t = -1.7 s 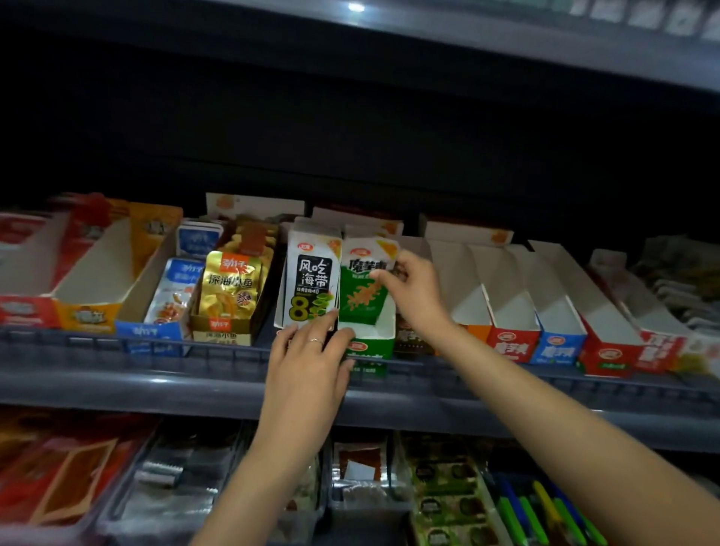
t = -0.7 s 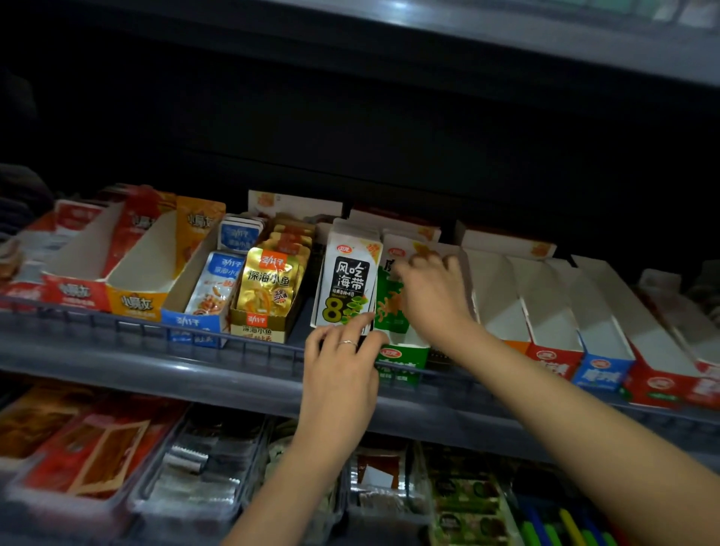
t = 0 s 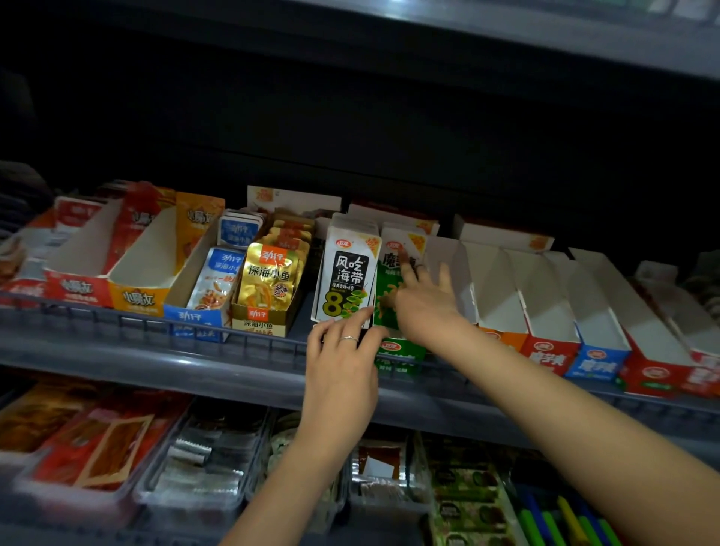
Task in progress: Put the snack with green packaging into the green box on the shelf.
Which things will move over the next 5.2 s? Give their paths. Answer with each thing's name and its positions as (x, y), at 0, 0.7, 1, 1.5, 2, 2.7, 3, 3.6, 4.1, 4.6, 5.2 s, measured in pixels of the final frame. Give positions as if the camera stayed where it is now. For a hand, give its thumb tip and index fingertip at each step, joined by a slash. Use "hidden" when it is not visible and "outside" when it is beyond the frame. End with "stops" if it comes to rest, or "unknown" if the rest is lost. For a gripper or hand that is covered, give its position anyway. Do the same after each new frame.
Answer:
left hand: (365, 370)/(383, 337) (402, 402)/(424, 377) outside outside outside outside outside outside outside outside/(433, 540) outside
right hand: (396, 317)/(383, 290) (453, 339)/(432, 329) outside outside outside outside outside outside outside outside outside/(458, 522)

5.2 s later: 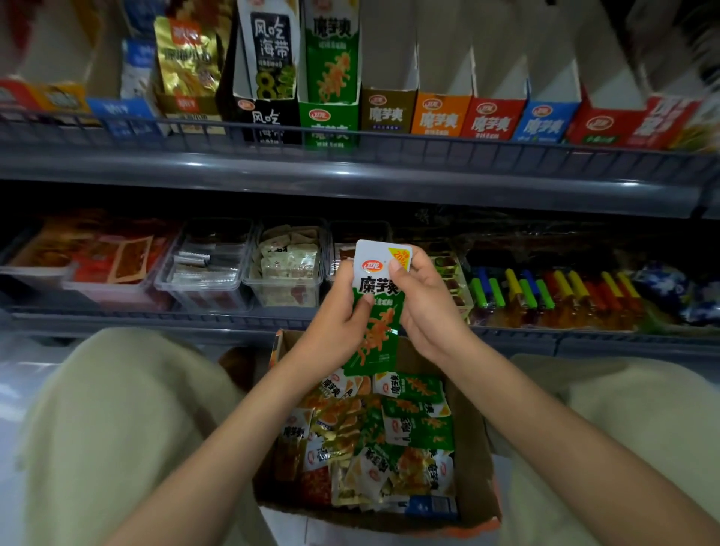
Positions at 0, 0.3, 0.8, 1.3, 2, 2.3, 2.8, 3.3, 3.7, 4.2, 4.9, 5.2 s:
green and white snack packet: (376, 306) (377, 301) (360, 205) (374, 51) (341, 46) (333, 72) (333, 62) (334, 60) (335, 61) (338, 59) (335, 69) (335, 69)
left hand: (375, 291)/(384, 270) (381, 282)/(380, 261) (365, 178)/(356, 161) (329, 81)/(299, 35) (328, 112)/(318, 103) (330, 117)/(316, 106) (329, 113)/(317, 104) (333, 117)/(319, 103) (328, 115)/(319, 101) (322, 106)/(323, 108) (353, 202)/(353, 209) (367, 323)/(366, 317)
right hand: (387, 264)/(379, 250) (388, 254)/(380, 243) (366, 186)/(367, 160) (375, 34)/(377, 6) (346, 23)/(350, 4) (338, 50)/outside (357, 42)/outside (345, 54)/(322, 41) (337, 72)/(316, 48) (326, 58)/(318, 50) (376, 107)/(367, 110) (368, 311)/(362, 306)

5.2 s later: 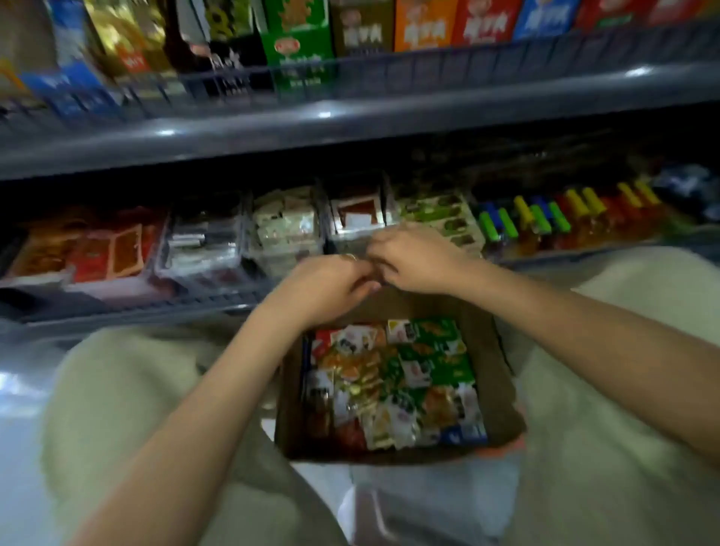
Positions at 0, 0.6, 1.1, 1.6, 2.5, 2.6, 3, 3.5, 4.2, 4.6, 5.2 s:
green and white snack packet: (423, 331) (423, 331) (437, 353) (333, 354) (336, 352) (333, 351) (334, 343) (348, 319) (320, 135) outside outside
green and white snack packet: (436, 370) (436, 370) (436, 370) (434, 369) (432, 368) (432, 367) (368, 306) (329, 312) (306, 25) outside outside
left hand: (379, 275)/(377, 269) (327, 377)/(334, 371) (330, 378)/(339, 370) (357, 372)/(329, 327) (330, 359)/(330, 335) (328, 357)/(325, 326) (326, 328)/(338, 327) (327, 301)/(331, 294) (311, 84)/(278, 37) (293, 6)/outside (287, 26)/(279, 37)
right hand: (377, 263)/(370, 259) (433, 369)/(429, 329) (419, 373)/(417, 347) (330, 341)/(329, 345) (419, 368)/(408, 354) (418, 356)/(406, 348) (384, 291)/(383, 295) (328, 312)/(327, 321) (320, 51)/(321, 16) outside outside

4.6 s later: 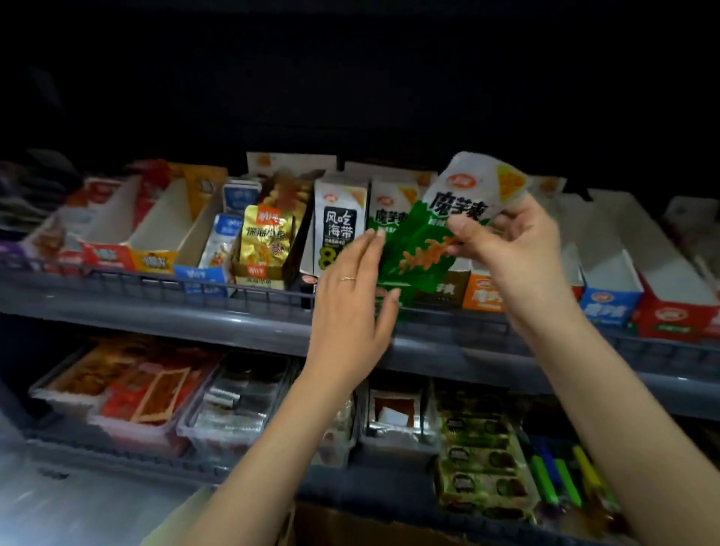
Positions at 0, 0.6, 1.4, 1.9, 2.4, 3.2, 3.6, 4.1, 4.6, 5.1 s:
green and white snack packet: (405, 236) (394, 199) hidden hidden hidden hidden hidden hidden hidden hidden
green and white snack packet: (448, 223) (431, 183) (391, 237) (387, 233) (389, 229) (394, 239) stops
left hand: (393, 285)/(375, 229) (381, 284)/(372, 284) (381, 285)/(371, 285) (382, 288)/(371, 287) (381, 289)/(369, 287) (371, 364)/(376, 349) outside outside outside outside
right hand: (449, 216)/(467, 189) (431, 182)/(445, 171) (394, 236)/(408, 194) (407, 224)/(403, 205) (395, 265)/(370, 251) (428, 299)/(406, 293) outside outside outside outside

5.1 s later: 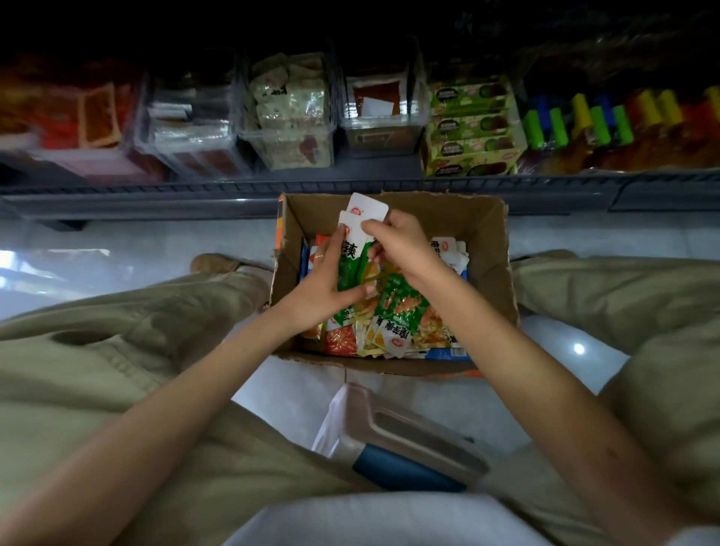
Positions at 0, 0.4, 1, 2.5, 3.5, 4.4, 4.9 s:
pair of green and white snack packets: (358, 248) (355, 257) (339, 247) outside outside outside outside
left hand: (375, 287)/(342, 225) (345, 253)/(367, 237) (359, 242)/(354, 208) outside outside outside outside
right hand: (360, 226)/(361, 225) (361, 209)/(369, 203) (337, 210)/(361, 176) outside outside outside outside

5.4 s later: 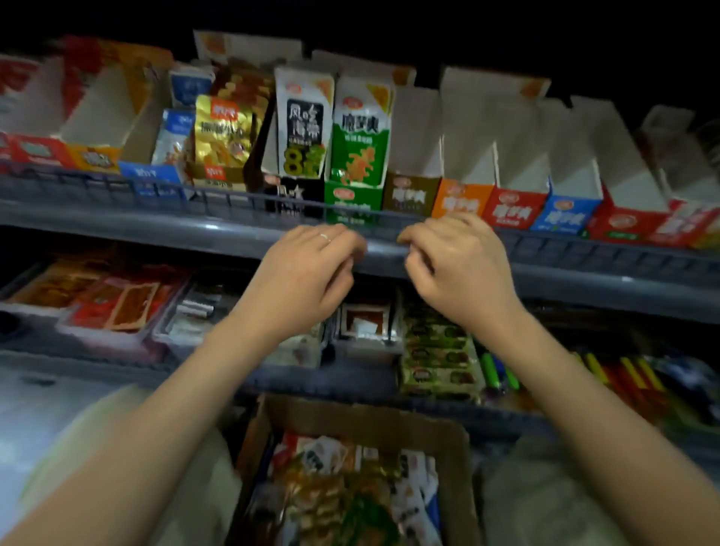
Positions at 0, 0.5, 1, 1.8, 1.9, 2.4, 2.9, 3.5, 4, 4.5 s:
green and white snack packet: (369, 521) (369, 521) (360, 531) (304, 480) (299, 476) (285, 482) (270, 472) (309, 406) hidden hidden
green and white snack packet: hidden hidden hidden outside outside outside (348, 536) (343, 440) (347, 394) (357, 373)
left hand: (346, 263)/(356, 257) (345, 512)/(359, 500) (299, 531)/(314, 518) (293, 521)/(319, 463) (284, 506)/(306, 459) (270, 513)/(292, 463) (261, 505)/(280, 456) (309, 440)/(323, 392) (354, 375)/(346, 335) (365, 350)/(362, 302)
right hand: (417, 243)/(407, 238) (411, 514)/(401, 515) outside/(335, 533) (316, 464)/(307, 464) (321, 481)/(322, 481) outside/(337, 524) (351, 541)/(349, 514) (347, 390)/(353, 380) (368, 338)/(369, 323) (380, 284)/(386, 267)

